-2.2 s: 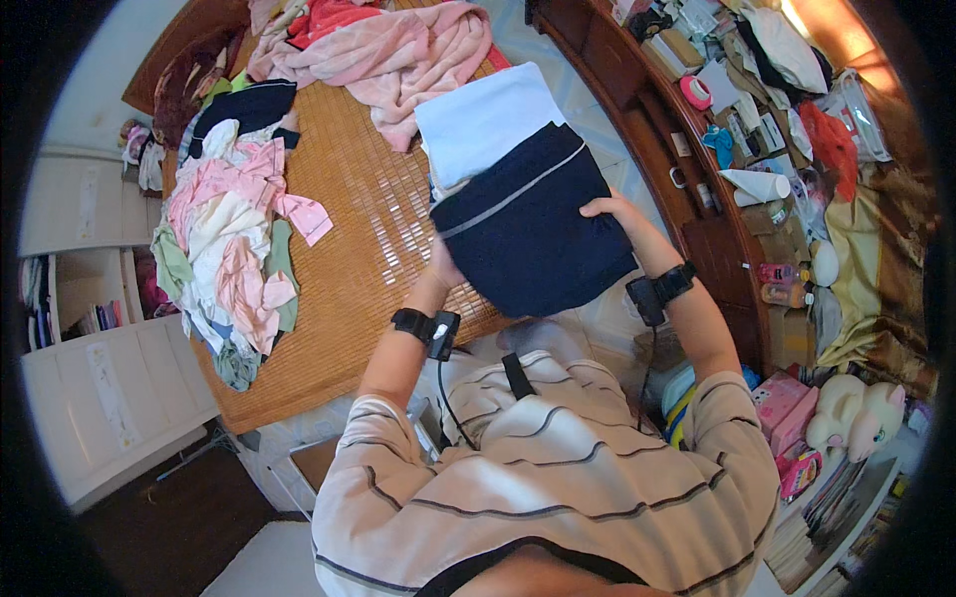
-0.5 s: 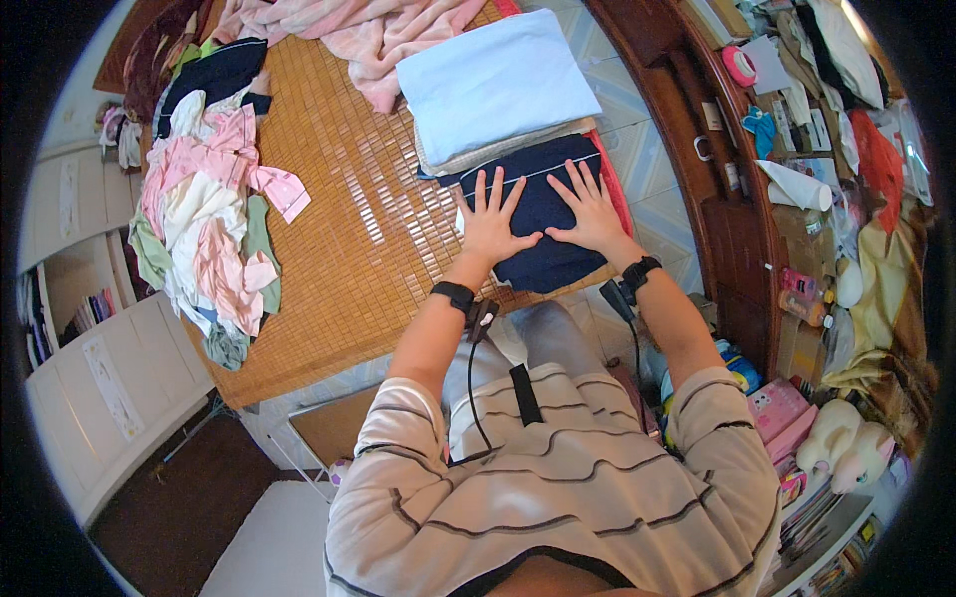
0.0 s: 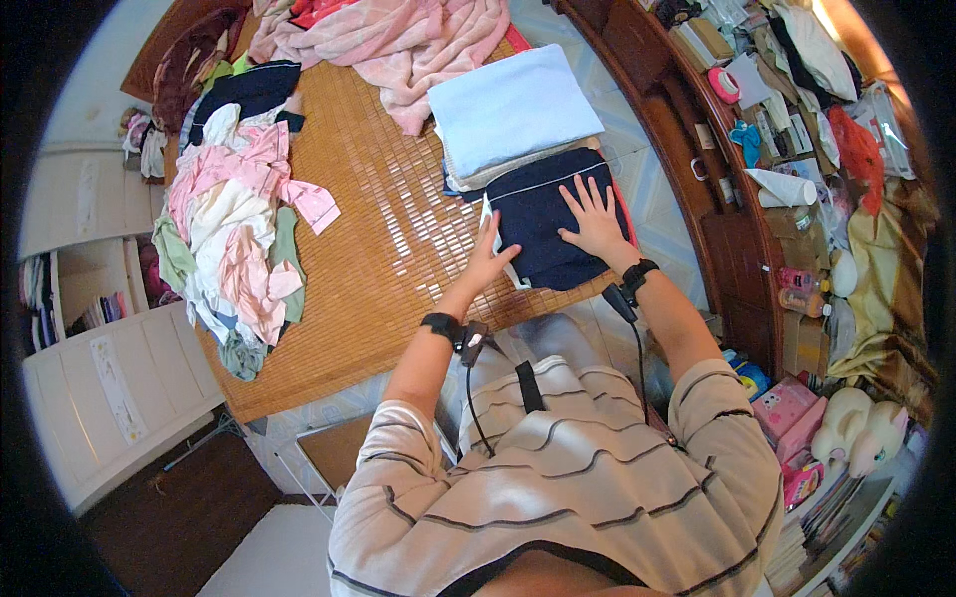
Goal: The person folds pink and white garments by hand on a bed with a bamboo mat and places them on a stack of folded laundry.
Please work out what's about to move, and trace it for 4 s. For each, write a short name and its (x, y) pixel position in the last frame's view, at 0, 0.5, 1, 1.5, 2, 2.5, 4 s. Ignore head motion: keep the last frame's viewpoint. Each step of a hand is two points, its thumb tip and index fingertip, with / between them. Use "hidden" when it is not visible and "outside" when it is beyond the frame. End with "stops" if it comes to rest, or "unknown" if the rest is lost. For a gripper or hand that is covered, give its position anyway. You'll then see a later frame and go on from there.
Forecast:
plain pale pink pants: (257, 276) (257, 276) (257, 276) (257, 276) (257, 276) (249, 272) (253, 342)
left hand: (516, 249)/(497, 215) (383, 335)/(396, 335) (326, 320)/(332, 318) (331, 320)/(336, 321) (262, 261)/(270, 257) (244, 242)/(249, 242) (237, 321)/(213, 271)
right hand: (564, 231)/(564, 188) (650, 279)/(656, 278) (628, 296)/(630, 297) (585, 293)/(591, 298) (598, 337)/(604, 338) (575, 331)/(577, 332) (259, 293)/(241, 268)

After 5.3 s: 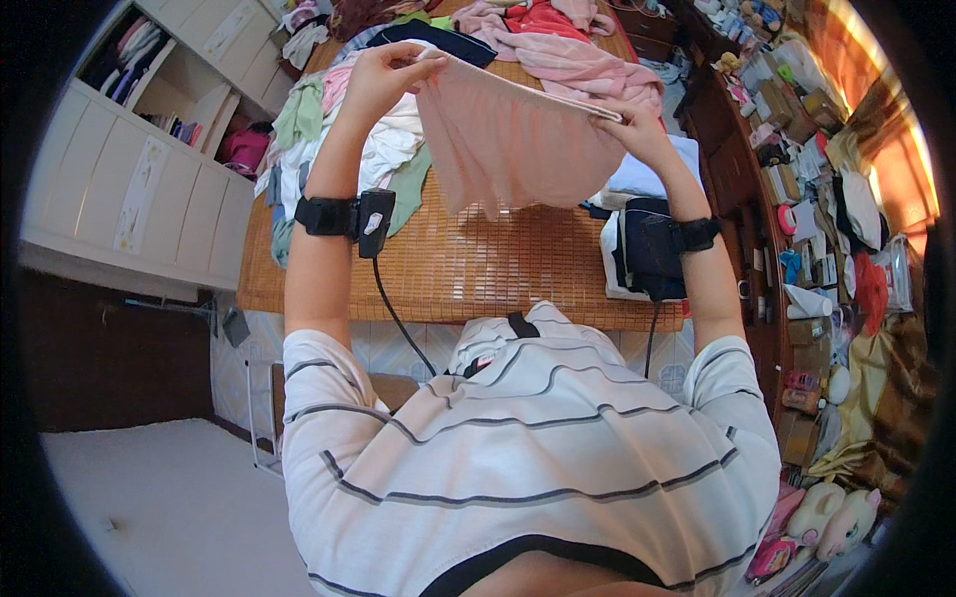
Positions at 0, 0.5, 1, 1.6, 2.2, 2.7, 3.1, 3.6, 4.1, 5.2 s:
plain pale pink pants: (515, 146) (526, 175) (535, 182) (528, 176) (523, 182) (521, 196) (512, 194) (505, 185) (519, 166) (551, 168)
left hand: (443, 62)/(436, 60) (428, 95)/(428, 87) (441, 149)/(454, 145) (424, 120)/(422, 121) (422, 151)/(430, 143) (500, 177)/(507, 160) (468, 135)/(465, 130) (489, 97)/(493, 95) (492, 78)/(486, 76) (522, 101)/(514, 88)
right hand: (596, 121)/(588, 104) (595, 99)/(593, 83) (593, 98)/(592, 82) (593, 104)/(600, 92) (560, 103)/(560, 84) (517, 116)/(516, 96) (533, 133)/(528, 114) (524, 161)/(520, 146) (538, 137)/(541, 117) (580, 102)/(592, 106)

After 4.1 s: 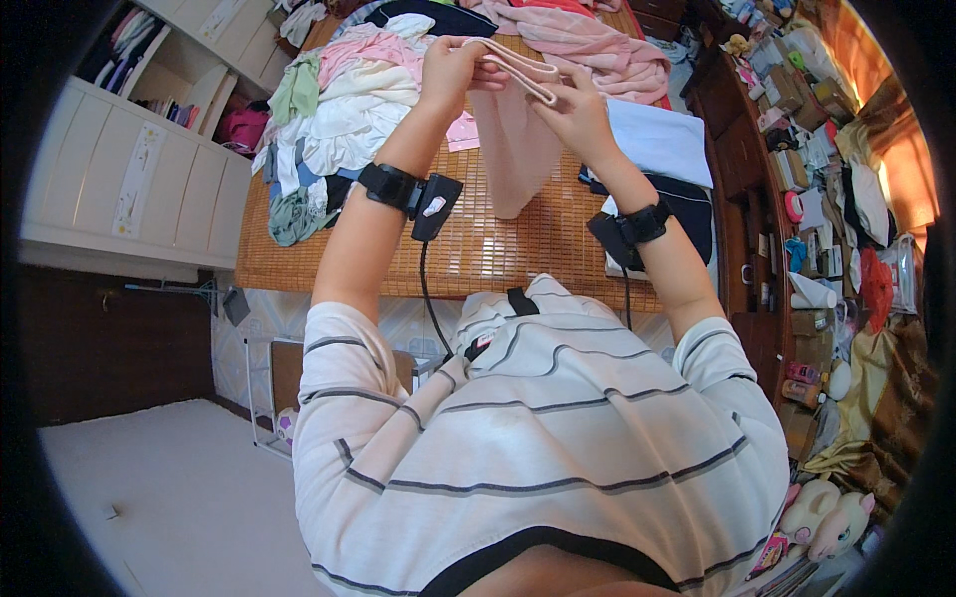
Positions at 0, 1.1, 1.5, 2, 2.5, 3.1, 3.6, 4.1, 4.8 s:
plain pale pink pants: (515, 137) (549, 140) (541, 109) (545, 141) (563, 147) (521, 124) (542, 138) (533, 141) (536, 102)
left hand: (485, 46)/(480, 44) (515, 69)/(508, 56) (507, 33)/(508, 7) (512, 63)/(507, 42) (519, 119)/(499, 97) (516, 67)/(492, 50) (517, 70)/(508, 42) (508, 57)/(501, 35) (491, 36)/(499, 7)
right hand: (533, 106)/(536, 86) (577, 71)/(590, 75) (591, 41)/(608, 44) (587, 46)/(615, 44) (573, 79)/(582, 68) (579, 53)/(591, 56) (589, 55)/(587, 41) (589, 53)/(592, 50) (593, 39)/(604, 17)

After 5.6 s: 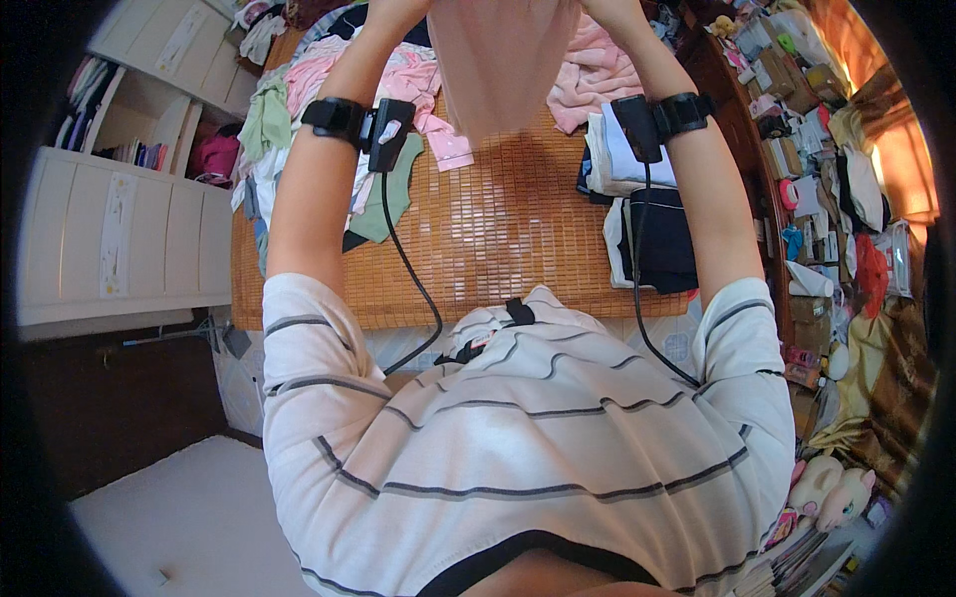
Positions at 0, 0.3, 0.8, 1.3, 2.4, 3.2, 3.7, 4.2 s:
plain pale pink pants: (500, 60) (513, 94) (516, 236) (516, 274) (517, 257) (513, 289) (512, 267) (515, 261)
left hand: outside (465, 82)/(462, 75) (489, 307)/(493, 299) (496, 353)/(495, 346) (490, 299)/(476, 292) (472, 317)/(468, 304) (461, 252)/(468, 254) (503, 281)/(512, 257)
right hand: outside (565, 83)/(559, 58) (554, 301)/(543, 287) (545, 345)/(541, 335) (551, 303)/(565, 299) (552, 331)/(553, 326) (565, 255)/(555, 258) (525, 278)/(530, 258)

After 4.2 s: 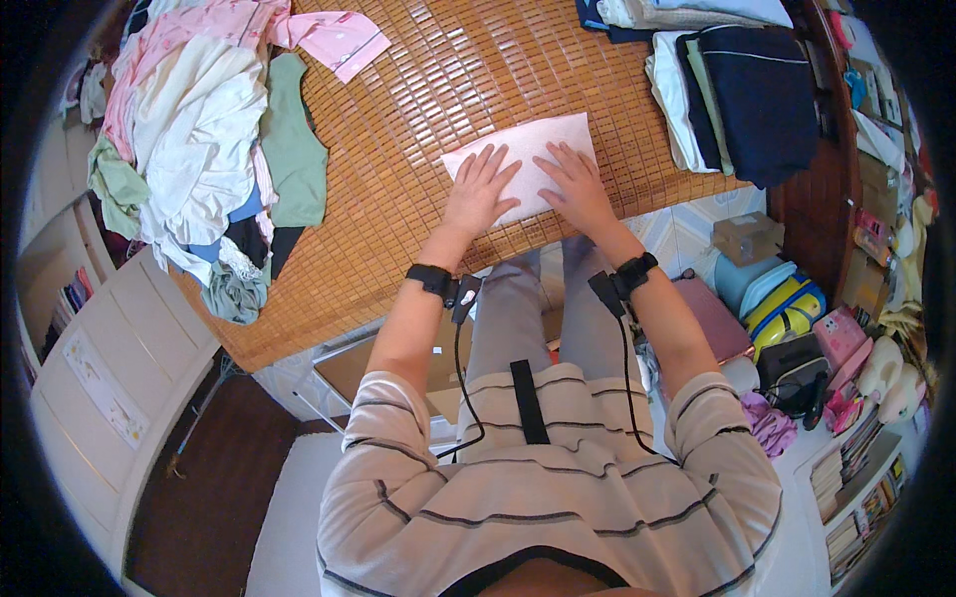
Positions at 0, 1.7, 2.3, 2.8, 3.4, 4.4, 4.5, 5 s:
plain pale pink pants: (523, 167) (702, 131) (778, 104) (806, 111) (792, 111) stops
left hand: (516, 202)/(517, 163) (617, 160)/(560, 100) (722, 85)/(693, 50) (731, 84)/(708, 41) (755, 112)/(759, 77) (459, 264)/(472, 271) (455, 248)/(469, 254) (439, 220)/(446, 230)
right hand: (547, 188)/(545, 156) (733, 150)/(723, 101) (794, 87)/(786, 83) (810, 92)/(816, 77) (774, 104)/(780, 70) (790, 186)/(782, 186) (790, 177)/(782, 176) (779, 232)/(775, 235)

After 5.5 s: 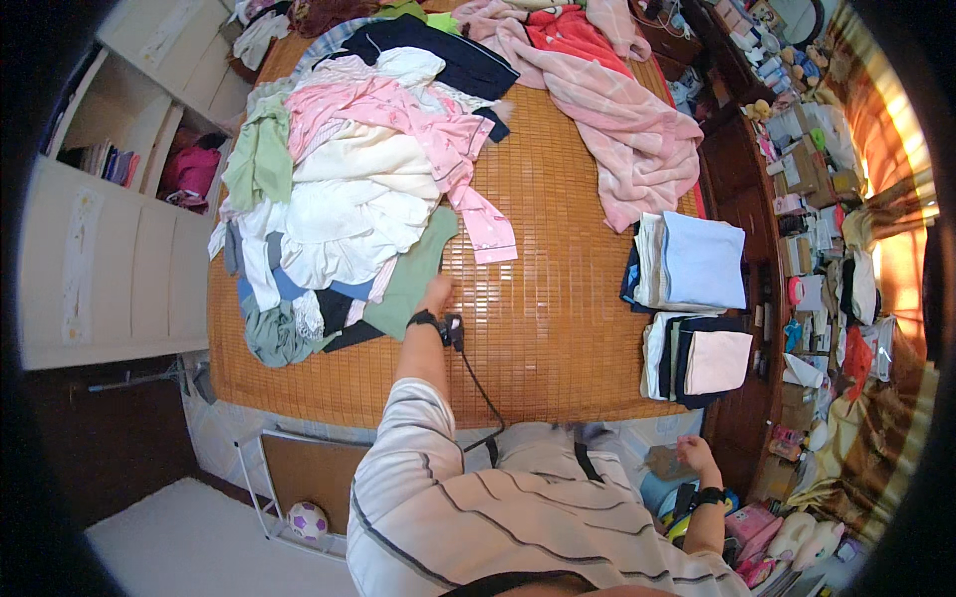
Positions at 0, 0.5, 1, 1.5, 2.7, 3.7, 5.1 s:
pink patterned pajama pants: (388, 107) (393, 118) (400, 142) (456, 232) (490, 370) (515, 349) (580, 343)
left hand: (453, 280)/(456, 285) (441, 179)/(446, 180) (513, 242)/(522, 247) (569, 398)/(573, 403) (396, 335)/(408, 319) (548, 503)/(559, 467) (606, 485)/(599, 471)
right hand: (680, 443)/(678, 444) (651, 422)/(651, 418) (633, 390)/(630, 391) (546, 354)/(538, 350) (695, 448)/(695, 443) (650, 414)/(645, 387) (752, 389)/(754, 386)

